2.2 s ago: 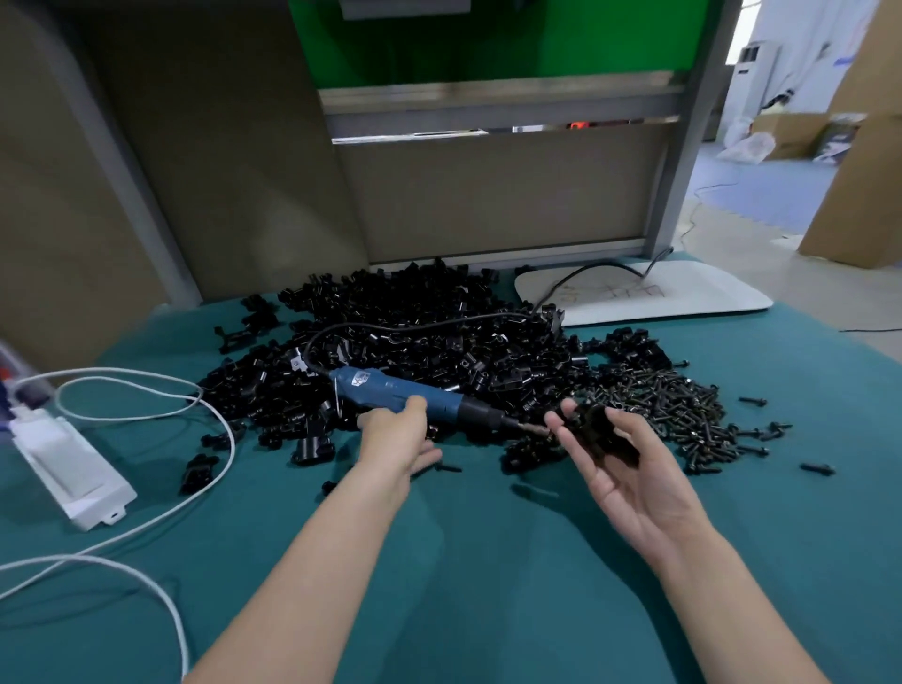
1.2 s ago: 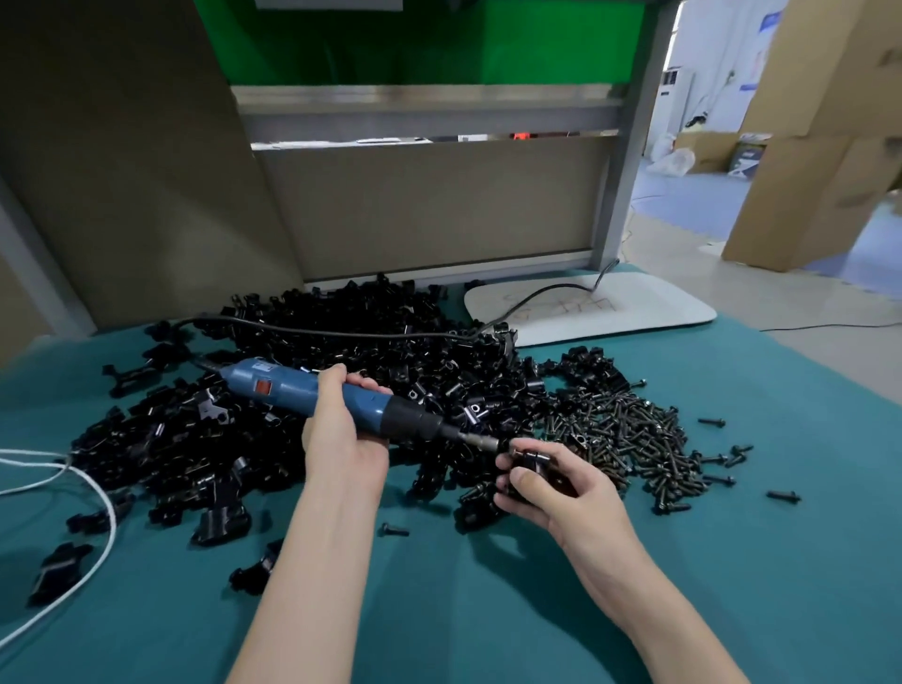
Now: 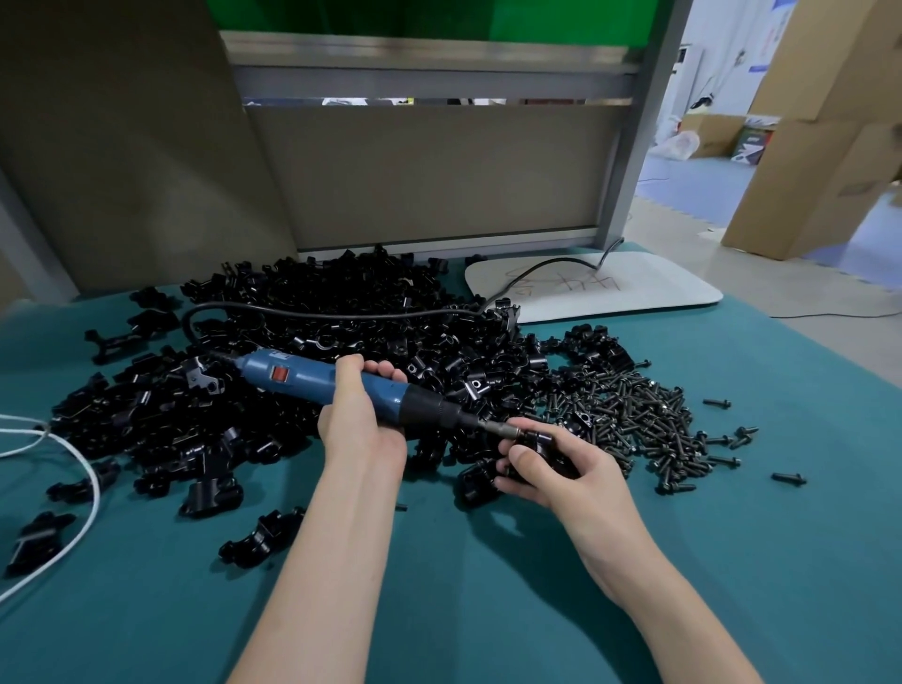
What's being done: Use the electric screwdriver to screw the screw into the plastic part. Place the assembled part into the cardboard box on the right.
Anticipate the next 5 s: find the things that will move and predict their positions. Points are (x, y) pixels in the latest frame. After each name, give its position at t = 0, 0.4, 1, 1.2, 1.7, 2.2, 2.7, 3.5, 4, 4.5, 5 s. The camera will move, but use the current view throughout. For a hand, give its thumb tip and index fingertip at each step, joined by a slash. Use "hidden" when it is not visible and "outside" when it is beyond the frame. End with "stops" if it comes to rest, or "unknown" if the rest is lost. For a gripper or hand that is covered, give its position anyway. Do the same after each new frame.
blue electric screwdriver: (366, 395) (366, 393) (368, 394) (367, 398) (352, 371) (362, 369) (367, 371) (373, 376) (372, 402) (371, 413) (347, 414)
black plastic clamp with screws: (544, 454) (543, 455) (542, 457) (535, 461) (538, 455) (536, 454) (539, 454) (542, 457) (542, 449) (561, 464) outside
left hand: (375, 355)/(373, 366) (373, 356)/(371, 367) (376, 361)/(372, 373) (371, 358)/(362, 369) (360, 332)/(353, 348) (376, 331)/(372, 348) (378, 335)/(375, 352) (387, 343)/(384, 357) (372, 365)/(365, 376) (352, 350)/(299, 341) outside
right hand: (514, 450)/(507, 420) (511, 448)/(506, 424) (502, 453)/(505, 420) (490, 468)/(493, 427) (540, 430)/(515, 419) (531, 430)/(511, 415) (532, 428)/(510, 421) (533, 430)/(513, 424) (511, 438)/(504, 418) (578, 424)/(548, 415) outside/(892, 550)

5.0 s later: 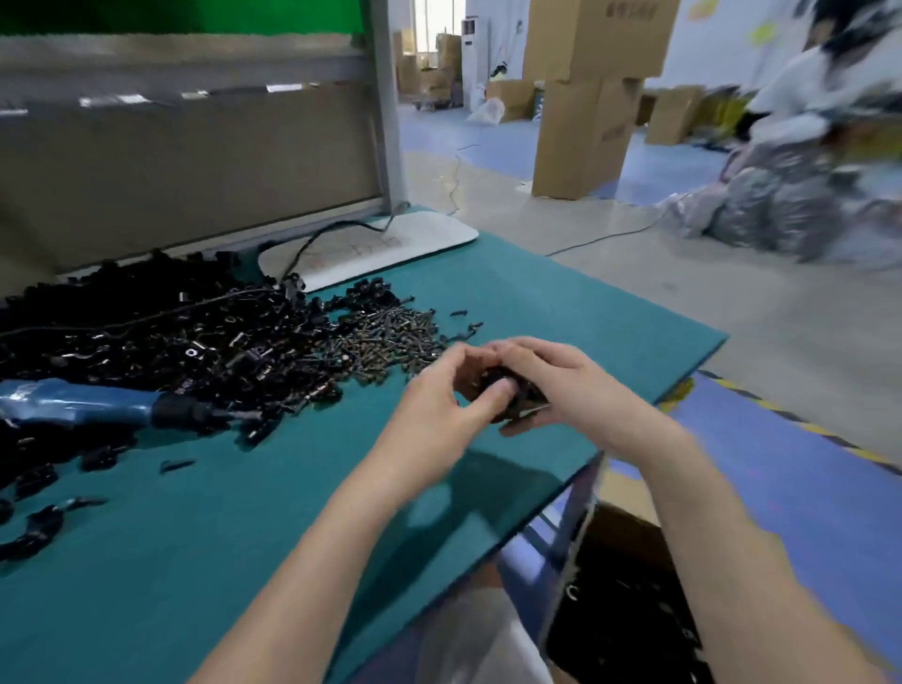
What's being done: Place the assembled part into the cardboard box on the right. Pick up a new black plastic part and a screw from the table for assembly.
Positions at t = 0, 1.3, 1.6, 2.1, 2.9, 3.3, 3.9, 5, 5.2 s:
black plastic clamp body: hidden hidden hidden hidden (365, 265) (326, 354) (273, 432) (243, 436) (243, 435)
small black plastic clamp half: hidden hidden hidden hidden (231, 332) (252, 367) (202, 439) (228, 442) (229, 443)
left hand: (507, 384)/(505, 368) (334, 379)/(301, 352) (317, 386)/(307, 376) (280, 340)/(283, 340) (246, 337)/(234, 313) (247, 363)/(265, 345) (193, 444)/(193, 423) (248, 453)/(239, 421) (252, 451)/(236, 420)
right hand: (499, 344)/(478, 357) (366, 334)/(386, 317) (371, 337)/(371, 336) (377, 325)/(367, 316) (363, 264)/(370, 265) (320, 370)/(332, 354) (259, 446)/(255, 421) (238, 434)/(236, 405) (236, 432)/(241, 405)

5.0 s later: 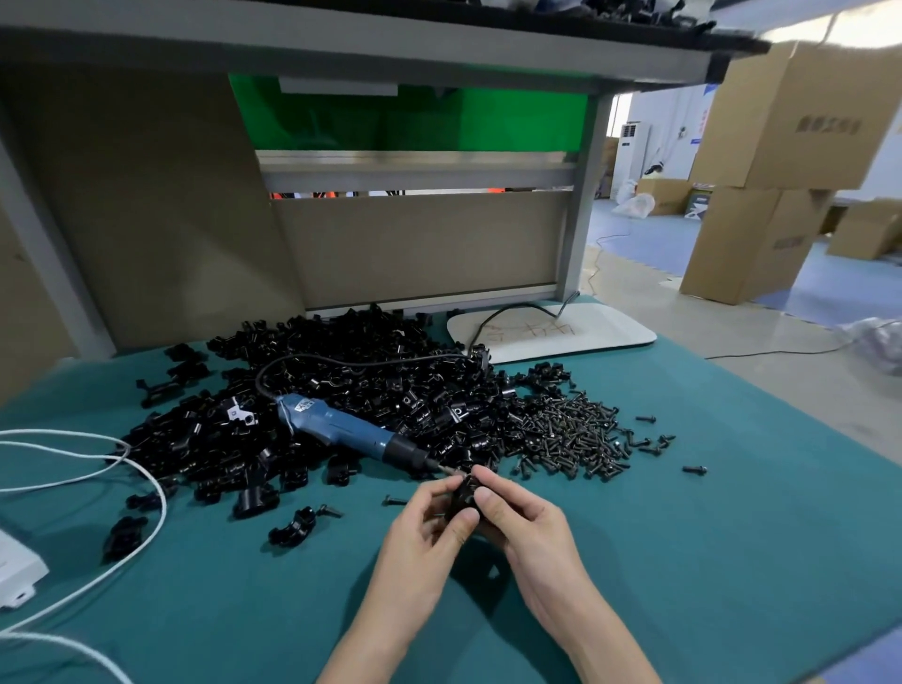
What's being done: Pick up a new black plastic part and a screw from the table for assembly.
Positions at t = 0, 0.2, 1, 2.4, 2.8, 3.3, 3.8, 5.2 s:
black plastic clamp body: (472, 498) (472, 497) (600, 486) (561, 506) (554, 512) (554, 514) (554, 513) (608, 481)
left hand: (476, 515)/(470, 483) (477, 514)/(469, 482) (506, 465)/(509, 455) (504, 492)/(508, 475) (510, 490)/(513, 479) (521, 496)/(521, 485) (516, 496)/(518, 493) (536, 459)/(559, 441)
right hand: (473, 496)/(467, 467) (470, 493)/(469, 467) (607, 466)/(593, 463) (534, 497)/(532, 478) (527, 508)/(523, 486) (524, 511)/(520, 491) (523, 511)/(519, 489) (622, 462)/(608, 457)

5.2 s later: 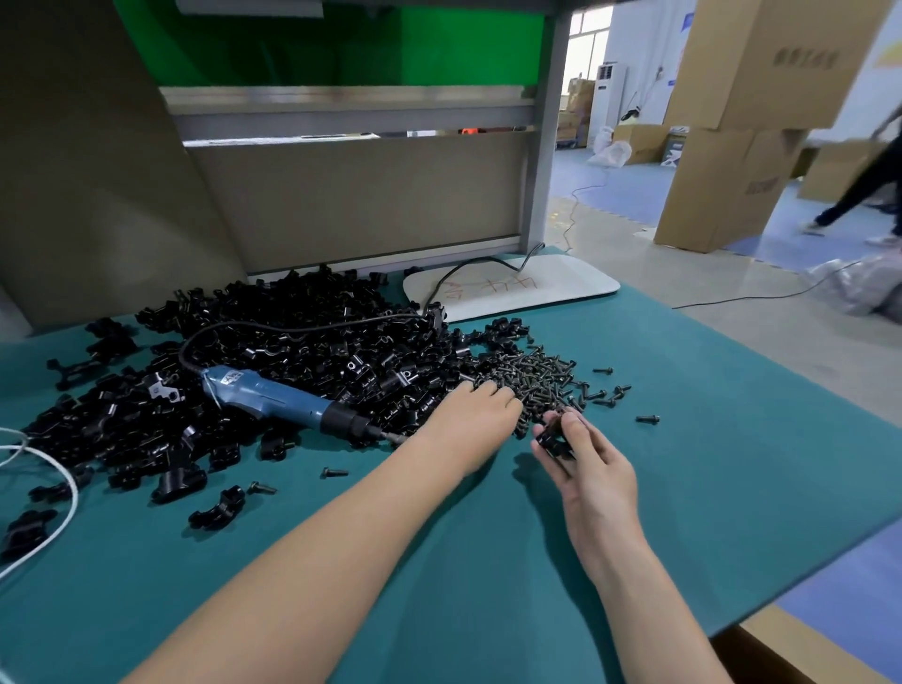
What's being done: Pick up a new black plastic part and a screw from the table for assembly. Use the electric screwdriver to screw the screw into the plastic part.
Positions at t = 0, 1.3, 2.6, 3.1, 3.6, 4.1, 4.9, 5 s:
blue electric screwdriver: (293, 406) (293, 406) (293, 406) (293, 406) (293, 406) (293, 406) (313, 385) (314, 379)
black plastic clamp body: (555, 437) (504, 457) (500, 465) (488, 458) (441, 437) (435, 435) (459, 382) (455, 380)
left hand: (485, 418)/(509, 399) (476, 464)/(479, 457) (477, 465)/(479, 480) (463, 465)/(468, 472) (424, 451)/(424, 451) (421, 455)/(417, 410) (318, 369)/(310, 371) (316, 359)/(313, 357)
right hand: (568, 417)/(557, 412) (510, 436)/(492, 429) (496, 448)/(481, 433) (481, 442)/(469, 425) (437, 422)/(422, 412) (438, 421)/(422, 411) (463, 363)/(448, 359) (458, 362)/(445, 357)

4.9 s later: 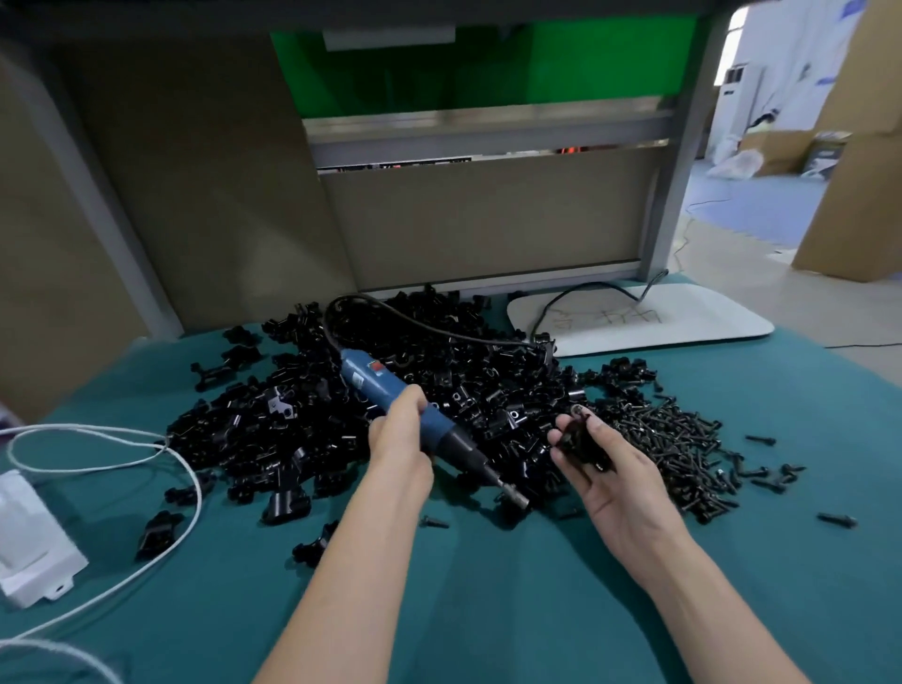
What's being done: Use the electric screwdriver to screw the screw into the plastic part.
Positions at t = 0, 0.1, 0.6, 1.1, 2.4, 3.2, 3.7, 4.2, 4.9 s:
blue electric screwdriver: (420, 422) (422, 417) (407, 413) (401, 417) (410, 422) (405, 431) (403, 424) (386, 406) (394, 415)
black plastic clamp body: (584, 441) (579, 438) (557, 455) (554, 457) (556, 455) (555, 452) (545, 458) stops
left hand: (426, 405)/(417, 406) (426, 394)/(422, 391) (411, 375)/(408, 387) (409, 381)/(408, 394) (416, 386)/(416, 398) (410, 399)/(408, 409) (406, 386)/(404, 399) (383, 364)/(383, 379) (393, 372)/(391, 387)
right hand: (593, 421)/(569, 410) (586, 418)/(565, 407) (553, 437)/(539, 424) (549, 443)/(537, 427) (551, 443)/(541, 424) (530, 454)/(527, 425) (519, 462)/(515, 423) (513, 470)/(511, 436) (519, 466)/(516, 434)

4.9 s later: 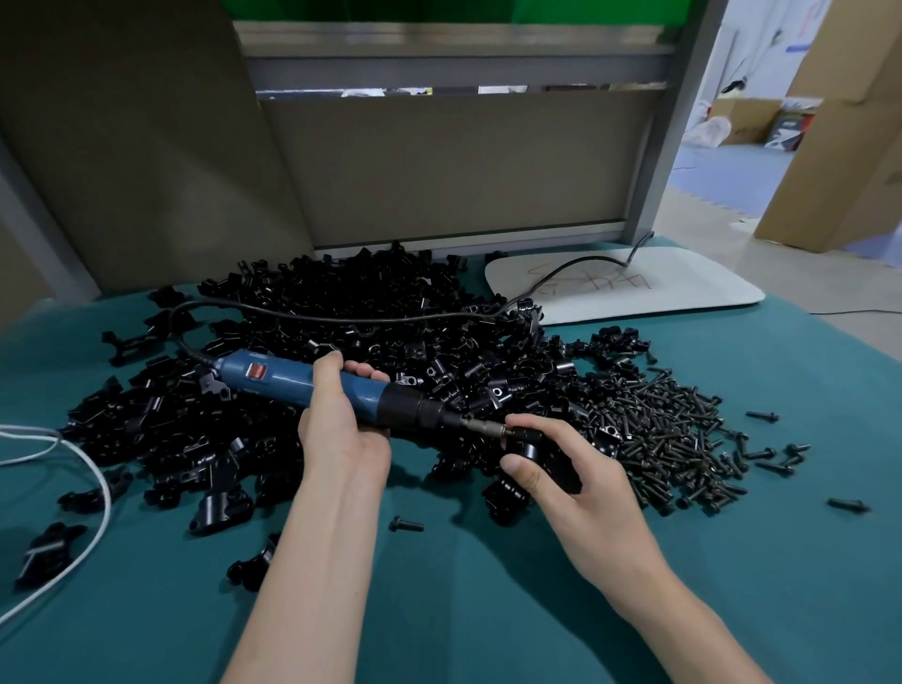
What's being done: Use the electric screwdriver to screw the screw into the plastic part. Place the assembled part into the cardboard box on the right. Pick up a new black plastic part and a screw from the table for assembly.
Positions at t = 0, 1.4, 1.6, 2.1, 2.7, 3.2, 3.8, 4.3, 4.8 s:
blue electric screwdriver: (355, 396) (361, 393) (352, 394) (339, 438) stops
black plastic clamp body: (540, 454) (543, 454) (545, 456) (805, 542) hidden hidden hidden hidden hidden
left hand: (353, 345)/(351, 363) (368, 348)/(364, 365) (335, 348)/(339, 358) (785, 480)/(817, 484) outside (548, 526)/(533, 497) (525, 470)/(497, 461) (513, 460)/(487, 445) (541, 469)/(571, 428)
right hand: (512, 463)/(507, 422) (513, 455)/(508, 412) (513, 455)/(509, 416) (809, 464)/(774, 480) outside (623, 448)/(626, 400) (563, 422)/(561, 393) (558, 420)/(560, 379) (560, 419)/(552, 400)

